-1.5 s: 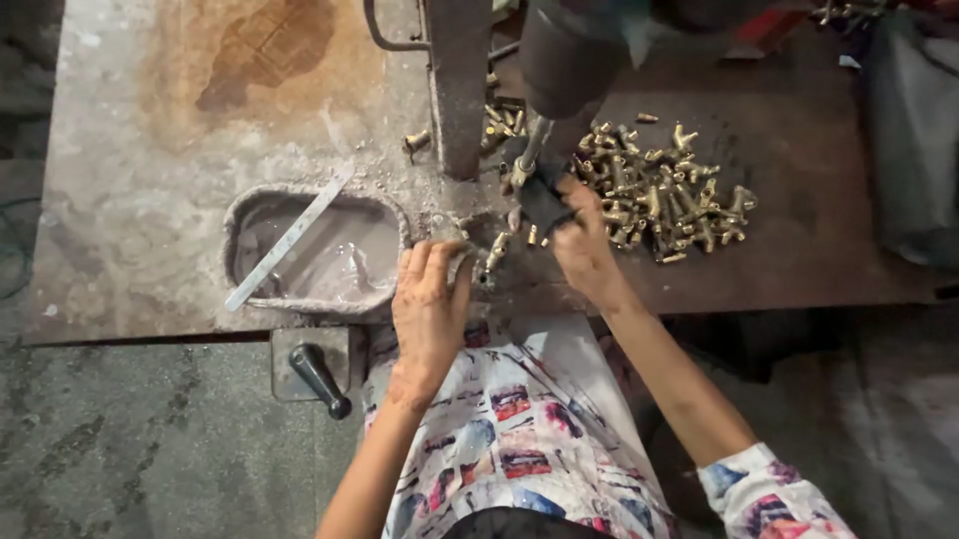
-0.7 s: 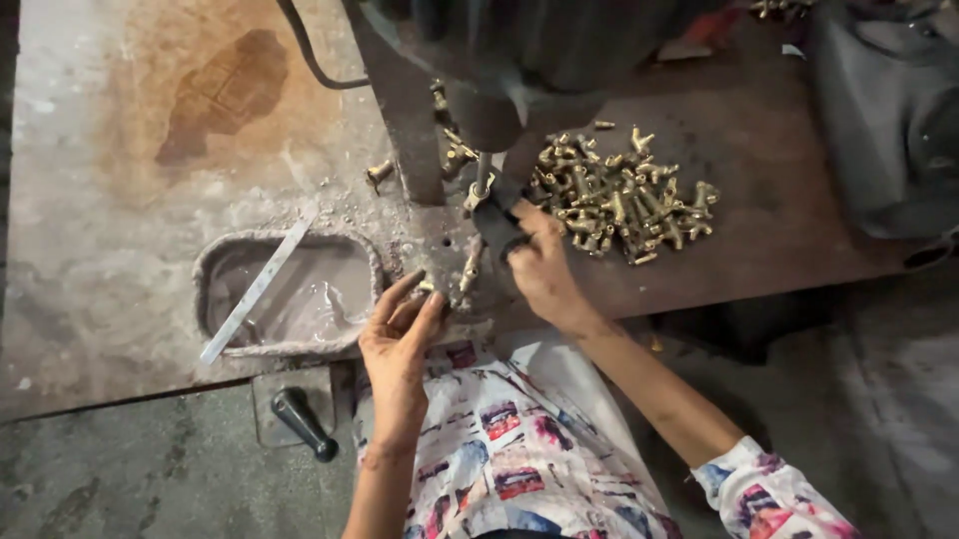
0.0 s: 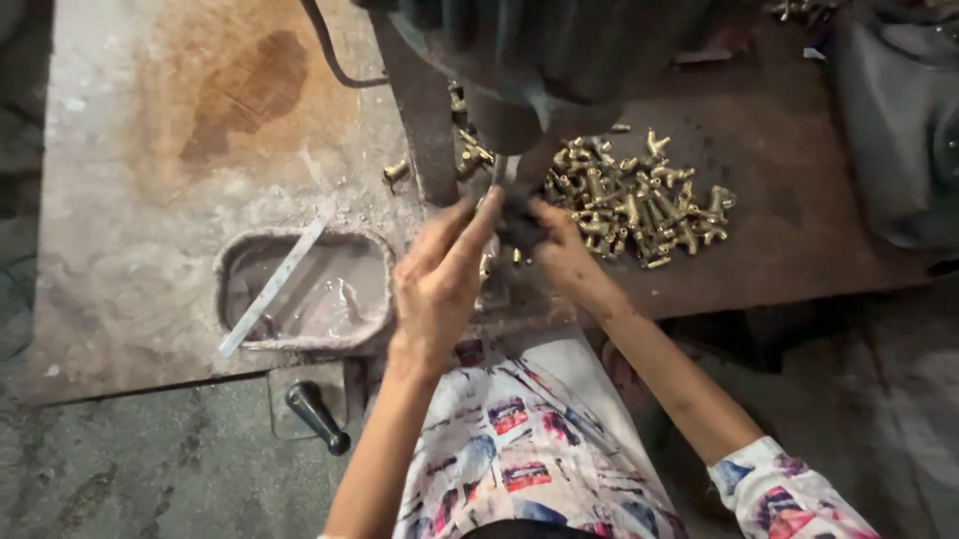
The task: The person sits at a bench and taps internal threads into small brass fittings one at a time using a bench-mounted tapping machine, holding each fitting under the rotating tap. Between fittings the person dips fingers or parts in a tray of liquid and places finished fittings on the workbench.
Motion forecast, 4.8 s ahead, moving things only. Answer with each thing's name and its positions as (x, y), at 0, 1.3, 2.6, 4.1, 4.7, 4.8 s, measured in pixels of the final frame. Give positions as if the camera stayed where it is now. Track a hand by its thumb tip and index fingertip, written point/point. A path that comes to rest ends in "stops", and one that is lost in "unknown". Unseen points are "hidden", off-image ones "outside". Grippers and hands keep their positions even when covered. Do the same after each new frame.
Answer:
black rubber finger grip: (518, 222) (503, 240) (490, 212) (497, 191) (512, 219) (518, 215)
brass valve fitting: hidden (480, 218) (471, 192) (468, 188) (496, 194) (503, 186)
left hand: (475, 230)/(494, 194) (479, 243)/(459, 212) (638, 221)/(624, 175) (555, 292)/(563, 266) (353, 315)/(363, 296) (357, 321)/(369, 307)
right hand: (516, 250)/(502, 207) (499, 256)/(482, 222) (515, 246)/(516, 201) (512, 215)/(475, 184) (525, 251)/(521, 222) (528, 243)/(525, 206)

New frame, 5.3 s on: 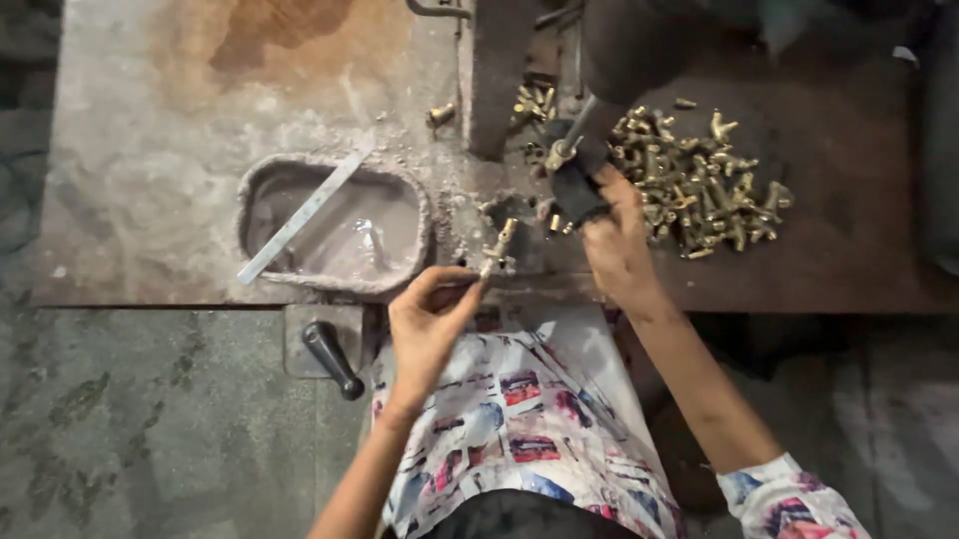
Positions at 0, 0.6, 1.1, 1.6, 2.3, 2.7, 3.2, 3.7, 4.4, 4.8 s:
black rubber finger grip: (577, 186) (580, 189) (573, 193) (574, 197) (574, 210) (565, 231) (777, 100) (517, 227) (543, 202) (537, 198)
brass valve fitting: (559, 154) (567, 159) (557, 165) (560, 165) (555, 185) (544, 215) hidden hidden hidden hidden
brass valve fitting: (490, 207) (490, 207) (485, 216) (483, 246) hidden hidden hidden (489, 207) (525, 170) (514, 169)
left hand: (481, 291)/(476, 279) (495, 248)/(482, 234) (498, 236)/(489, 210) (494, 261)/(479, 226) (507, 211)/(521, 162) (512, 223)/(533, 180) (492, 256)/(490, 218) (492, 258)/(485, 227) (535, 281)/(555, 254) (598, 237)/(628, 212)
right hand: (588, 218)/(584, 159) (581, 213)/(559, 176) (572, 209)/(554, 168) (576, 212)/(566, 174) (580, 229)/(571, 190) (585, 262)/(576, 218) (769, 148)/(755, 129) (548, 247)/(526, 220) (568, 226)/(576, 190) (558, 233)/(569, 182)

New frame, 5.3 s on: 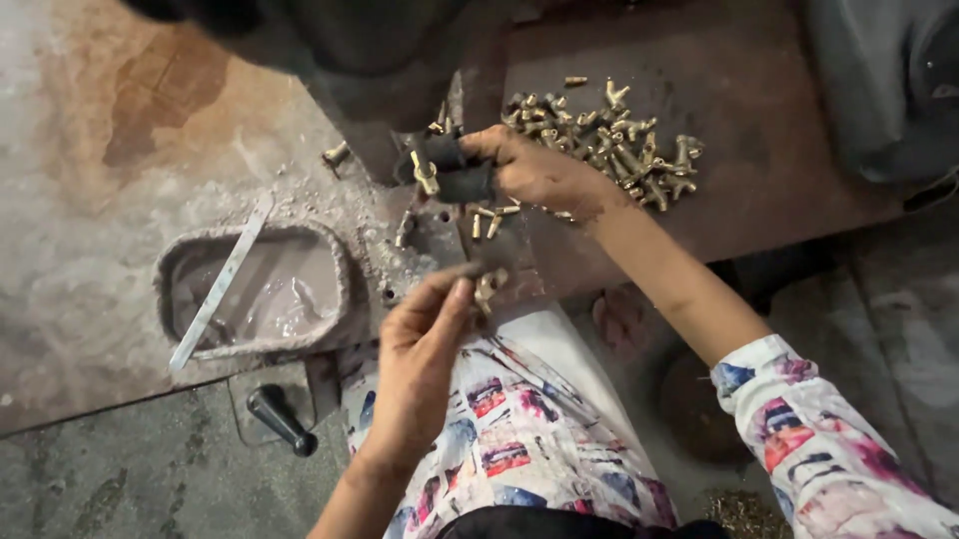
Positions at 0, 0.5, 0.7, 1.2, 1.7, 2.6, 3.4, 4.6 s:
black rubber finger grip: (451, 168) (460, 166) (449, 168) (489, 179) (491, 189) (474, 195) (479, 202) (526, 272)
brass valve fitting: (424, 172) (431, 168) (422, 171) (461, 152) (469, 166) (449, 172) (453, 182) (507, 284)
brass valve fitting: (405, 228) (405, 228) (405, 228) (405, 228) (405, 228) (405, 228) (396, 263) hidden
brass valve fitting: (487, 289) (460, 274) (448, 268) (416, 250) stops
left hand: (464, 294)/(475, 275) (426, 276)/(424, 237) (478, 246)/(487, 232) (417, 308)/(418, 289) (336, 312)/(345, 299) (425, 295)/(414, 282) (401, 278)/(396, 255) (389, 246)/(391, 215)
right hand: (457, 186)/(432, 175) (467, 186)/(430, 173) (479, 189)/(428, 160) (504, 221)/(501, 179) (485, 201)/(464, 169) (481, 218)/(455, 185) (487, 228)/(460, 191) (565, 284)/(533, 256)

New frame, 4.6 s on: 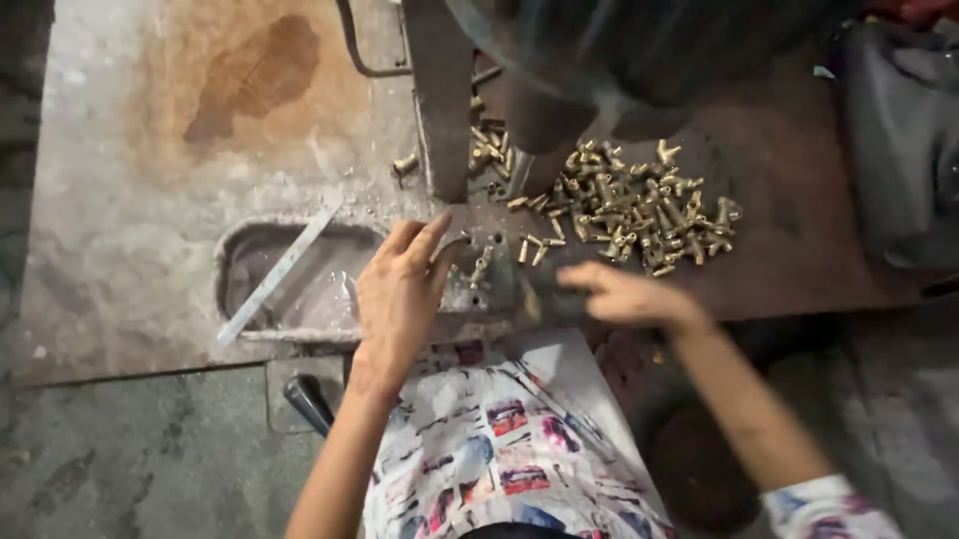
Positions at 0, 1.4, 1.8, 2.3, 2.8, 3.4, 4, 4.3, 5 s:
black rubber finger grip: (548, 293) (514, 222) (509, 198) (500, 213) (490, 207) (503, 192) (505, 186) (510, 181) (535, 210)
brass valve fitting: hidden (502, 201) (496, 166) (494, 183) (479, 181) (480, 188) (483, 182) (489, 175) (520, 186)
brass valve fitting: hidden hidden hidden hidden hidden (572, 325) (484, 265) (478, 274) (478, 274)
left hand: (444, 247)/(451, 217) (503, 215)/(461, 189) (492, 225)/(451, 180) (488, 233)/(459, 179) (616, 239)/(607, 214) (540, 321)/(556, 312) (460, 278)/(450, 239) (550, 284)/(550, 268) (345, 296)/(352, 281)
right hand: (586, 308)/(557, 279) (515, 238)/(506, 224) (529, 238)/(537, 198) (512, 238)/(516, 200) (504, 239)/(518, 200) (520, 214)/(503, 170) (534, 205)/(508, 166) (529, 201)/(510, 163) (536, 229)/(520, 196)

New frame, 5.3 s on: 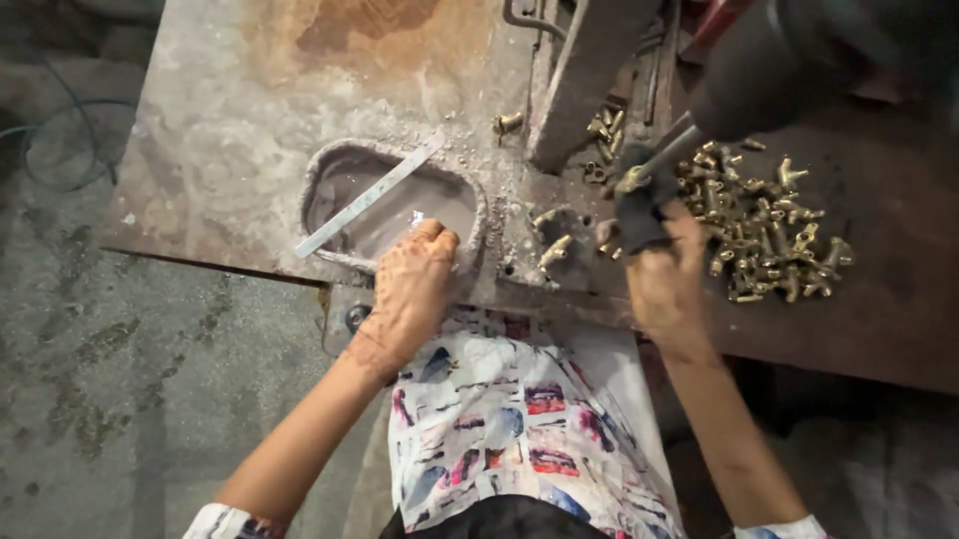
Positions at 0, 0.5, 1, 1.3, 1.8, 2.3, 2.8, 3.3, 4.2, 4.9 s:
black rubber finger grip: (641, 205) (641, 209) (642, 211) (636, 210) (628, 216) (626, 218) (614, 240) (817, 184) (616, 221) (595, 221)
brass valve fitting: (632, 180) (631, 180) (628, 180) (625, 180) (615, 184) (614, 194) (596, 229) hidden hidden hidden
brass valve fitting: (545, 219) (545, 219) (545, 219) (545, 219) (536, 240) (526, 263) hidden hidden (611, 195) (578, 191)
small brass plug: hidden (464, 257) (535, 268) hidden hidden hidden hidden hidden hidden hidden
left hand: (438, 259)/(448, 246) (445, 265)/(451, 256) (528, 285)/(527, 270) (547, 290)/(545, 272) (551, 236)/(564, 214) (533, 284)/(523, 243) (572, 241)/(609, 206) (547, 268)/(555, 236) (625, 210)/(636, 170) (694, 250)/(714, 222)
right hand: (632, 207)/(631, 162) (629, 214)/(628, 168) (634, 234)/(620, 185) (628, 229)/(618, 187) (634, 239)/(623, 200) (618, 230)/(603, 203) (615, 273)/(596, 235) (803, 207)/(809, 155) (618, 247)/(637, 211) (603, 259)/(623, 210)

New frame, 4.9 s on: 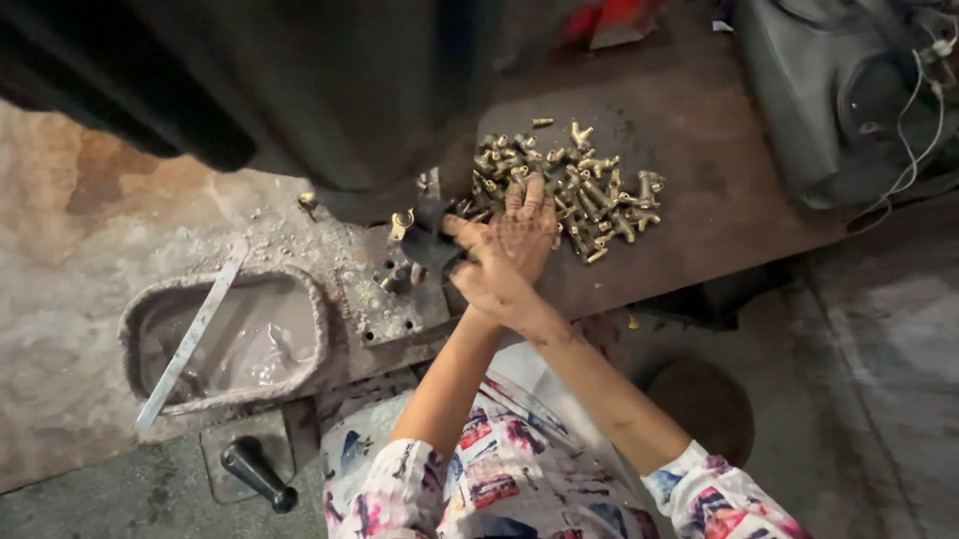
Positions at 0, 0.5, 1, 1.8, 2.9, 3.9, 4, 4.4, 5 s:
black rubber finger grip: (430, 244) (420, 203) (425, 210) (445, 226) (423, 229) (435, 225) (432, 226) (436, 234) (446, 232)
brass valve fitting: (402, 225) (391, 209) (394, 211) (415, 208) (401, 209) (407, 205) (405, 206) (411, 213) (418, 211)
brass valve fitting: (393, 279) (393, 279) (393, 279) (393, 279) (393, 279) (376, 305) (374, 308) (367, 319) (339, 311)
brass valve fitting: hidden (460, 324) (406, 292) stops
left hand: (540, 223)/(544, 192) (456, 342)/(458, 321) (397, 312)/(386, 276) (489, 361)/(497, 333) (365, 355)/(357, 340) (387, 301)/(375, 258) (385, 294)/(380, 258) (380, 325)/(368, 300) (363, 318)/(334, 281)
right hand: (454, 275)/(450, 222) (430, 221)/(409, 195) (462, 224)/(414, 193) (474, 240)/(443, 206) (446, 262)/(426, 208) (447, 258)/(419, 226) (456, 255)/(448, 210) (442, 257)/(418, 234) (456, 251)/(426, 227)

